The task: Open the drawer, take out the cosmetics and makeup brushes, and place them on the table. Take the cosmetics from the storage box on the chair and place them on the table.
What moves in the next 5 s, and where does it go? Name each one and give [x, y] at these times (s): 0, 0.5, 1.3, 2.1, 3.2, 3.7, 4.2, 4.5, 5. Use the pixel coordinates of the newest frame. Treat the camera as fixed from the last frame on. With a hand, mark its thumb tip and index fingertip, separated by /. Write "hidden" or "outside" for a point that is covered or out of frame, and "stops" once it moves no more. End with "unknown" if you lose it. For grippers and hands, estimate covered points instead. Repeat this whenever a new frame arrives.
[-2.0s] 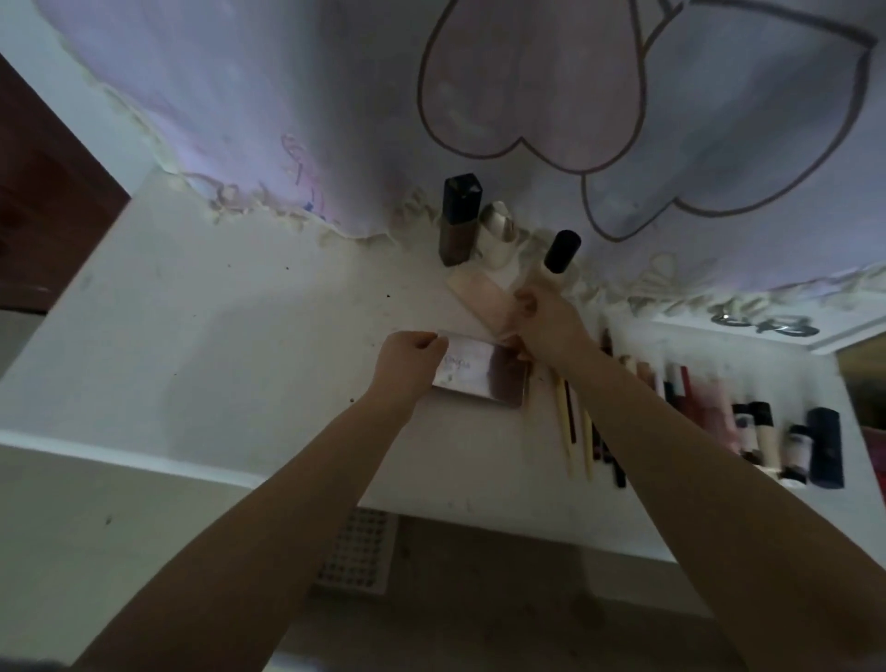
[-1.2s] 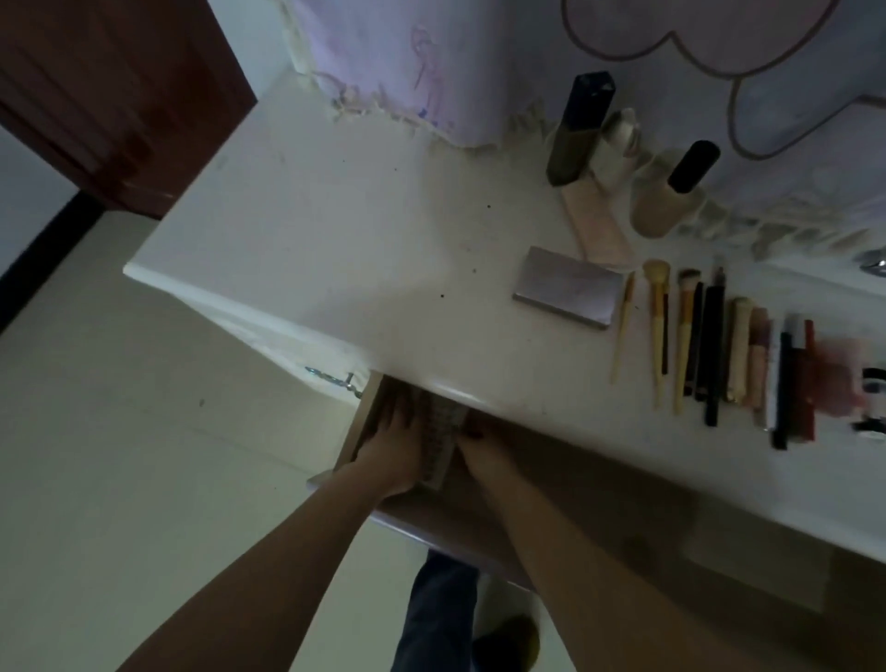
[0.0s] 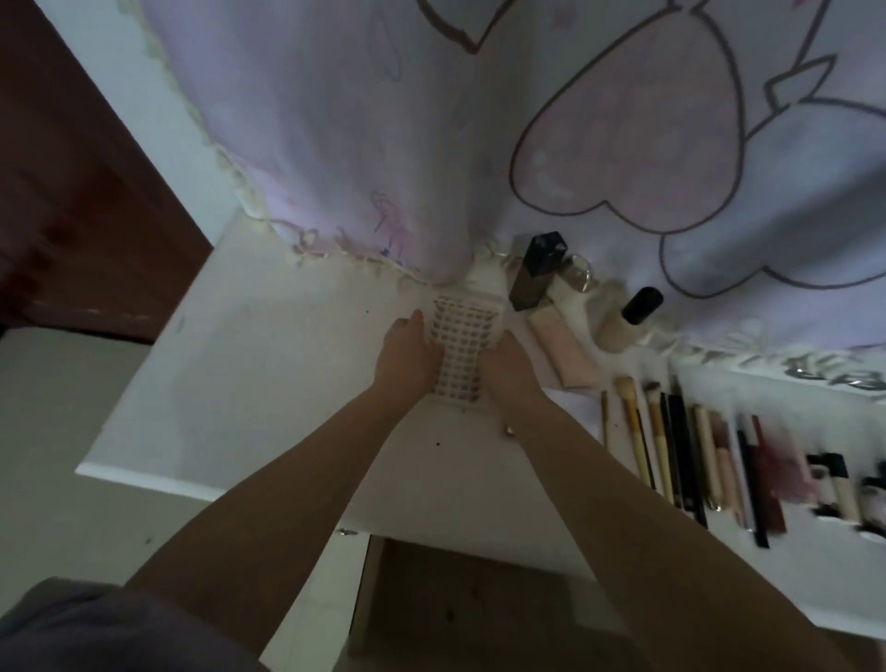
lilac vanity drawer: [498, 617] [498, 617] outside [625, 596] [762, 641] [762, 641] hidden hidden hidden
left hand: [436, 343]/[420, 323] [440, 453]/[444, 440] [498, 668]/[480, 652] [508, 547]/[505, 550] outside outside unknown
right hand: [485, 349]/[493, 337] [571, 461]/[547, 452] outside [753, 654]/[766, 643] outside unknown

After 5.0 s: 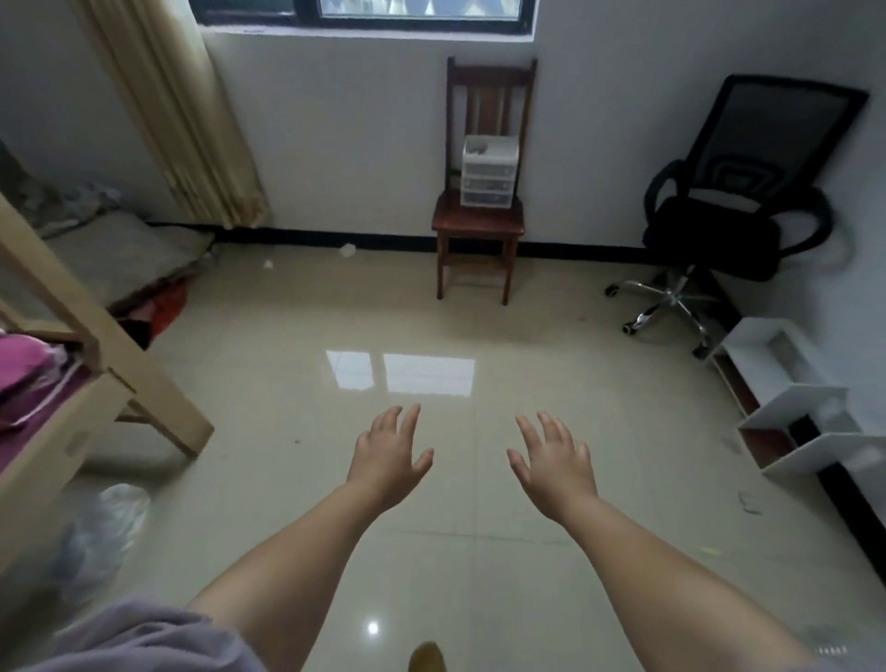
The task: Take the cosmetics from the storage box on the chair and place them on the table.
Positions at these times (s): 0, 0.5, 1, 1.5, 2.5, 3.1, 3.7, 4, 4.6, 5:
small round white compact: hidden [474, 148] [474, 148] [474, 148] [474, 159] [457, 141] [370, 162] [330, 201] [258, 320] [231, 484]
small pink square blush: hidden [480, 144] [480, 144] [480, 144] [478, 150] [435, 149] [378, 147] [331, 186] [221, 301] [160, 465]
left hand: [429, 445]/[411, 399] [454, 295]/[444, 270] [454, 204]/[445, 190] [452, 149]/[448, 141] [471, 163]/[475, 159] [457, 139]/[456, 136] [377, 163]/[363, 158] [339, 202]/[318, 199] [266, 317]/[243, 324] [238, 476]/[210, 503]
right hand: [512, 447]/[521, 412] [516, 304]/[524, 289] [501, 207]/[506, 199] [494, 153]/[500, 151] [476, 149]/[479, 151] [471, 136]/[471, 134] [383, 149]/[378, 147] [340, 187]/[327, 184] [232, 295]/[206, 302] [166, 451]/[141, 474]

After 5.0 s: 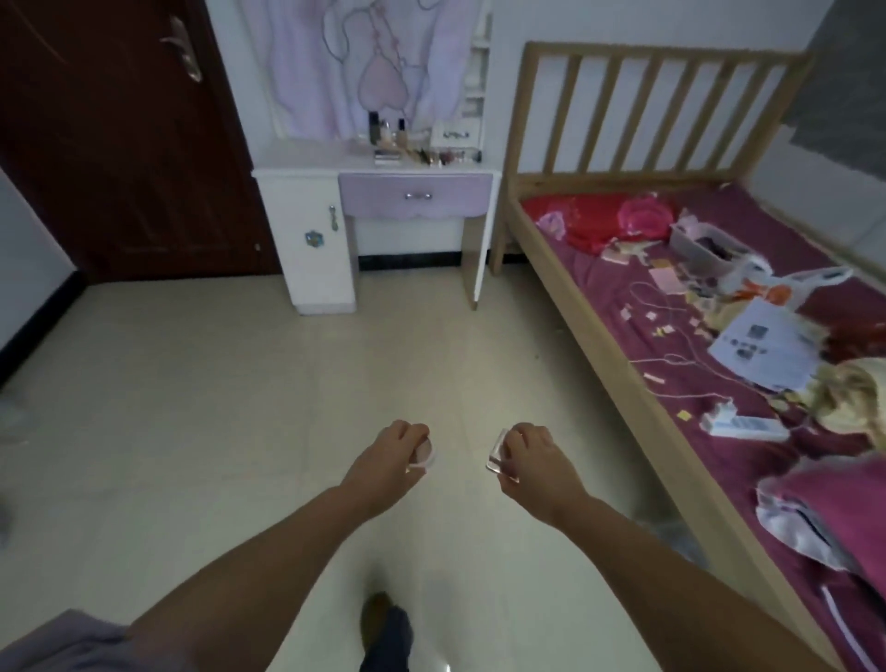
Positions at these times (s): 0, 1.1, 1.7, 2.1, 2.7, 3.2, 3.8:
small round white compact: [421, 452] [375, 191] [328, 144] [321, 134] [325, 143] [323, 142] hidden
small pink square blush: [500, 457] [413, 192] [358, 148] [341, 138] stops
left hand: [422, 463]/[426, 431] [377, 199]/[375, 187] [330, 150]/[328, 142] [324, 139]/[320, 134] [326, 149]/[325, 143] [311, 149]/[309, 152] [324, 122]/[325, 129]
right hand: [503, 468]/[505, 444] [415, 195]/[413, 187] [355, 146]/[360, 146] [339, 137]/[344, 137] [332, 143]/[337, 144] [330, 148]/[331, 149] [344, 121]/[352, 124]

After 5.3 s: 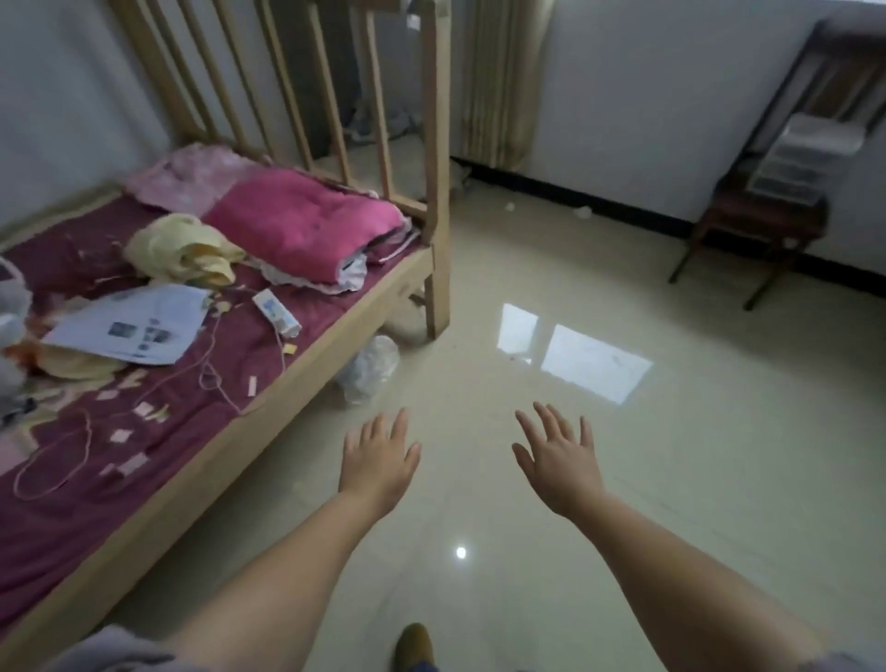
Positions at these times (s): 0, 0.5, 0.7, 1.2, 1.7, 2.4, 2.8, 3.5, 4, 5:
upper clear storage box drawer: [800, 158] [800, 158] [800, 158] [800, 158] [800, 158] [800, 158] [809, 156] [809, 164] [822, 144] [822, 144]
pink rounded makeup case: hidden hidden hidden hidden hidden hidden hidden [798, 148] [788, 162] [793, 167]
clear square eyeshadow palette: hidden hidden hidden hidden hidden hidden hidden [826, 151] [819, 160] [822, 171]
left hand: [417, 441]/[400, 406] [595, 325]/[590, 304] [654, 283]/[645, 268] [715, 206]/[708, 197] [749, 151]/[744, 145] [796, 135]/[795, 128] [785, 149]/[796, 140] [783, 151]/[796, 138] [785, 168]/[794, 158] [805, 157]/[787, 172]
right hand: [517, 442]/[521, 407] [668, 363]/[679, 351] [732, 320]/[739, 310] [779, 231]/[787, 228] [803, 176]/[809, 175] [822, 155]/[823, 158] [808, 161]/[806, 165] [798, 185]/[799, 180] [810, 164]/[814, 167] [820, 171]/[813, 180]

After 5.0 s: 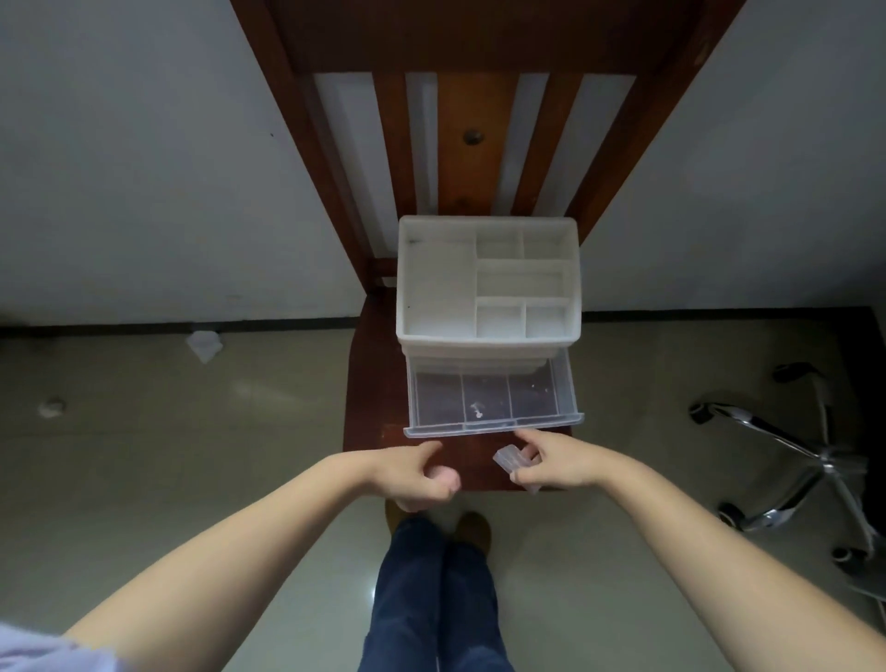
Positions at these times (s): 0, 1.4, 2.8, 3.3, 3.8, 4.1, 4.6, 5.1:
pink rounded makeup case: [444, 479] outside hidden hidden hidden hidden hidden hidden
clear square eyeshadow palette: [514, 461] outside hidden hidden hidden hidden hidden hidden
left hand: [457, 486]/[446, 441] outside unknown
right hand: [508, 478]/[508, 430] outside unknown

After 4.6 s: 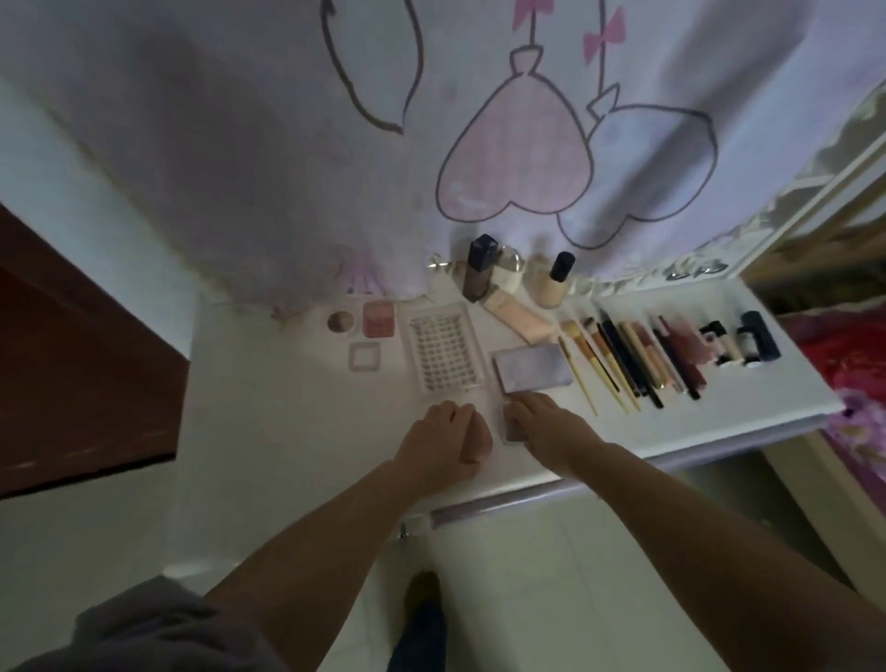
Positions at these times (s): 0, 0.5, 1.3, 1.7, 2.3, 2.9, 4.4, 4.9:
pink rounded makeup case: [476, 436] [486, 420] hidden hidden hidden hidden hidden hidden
left hand: [476, 460]/[468, 403] [508, 429]/[505, 368] outside unknown
right hand: [524, 437]/[510, 411] [542, 420]/[548, 394] outside unknown

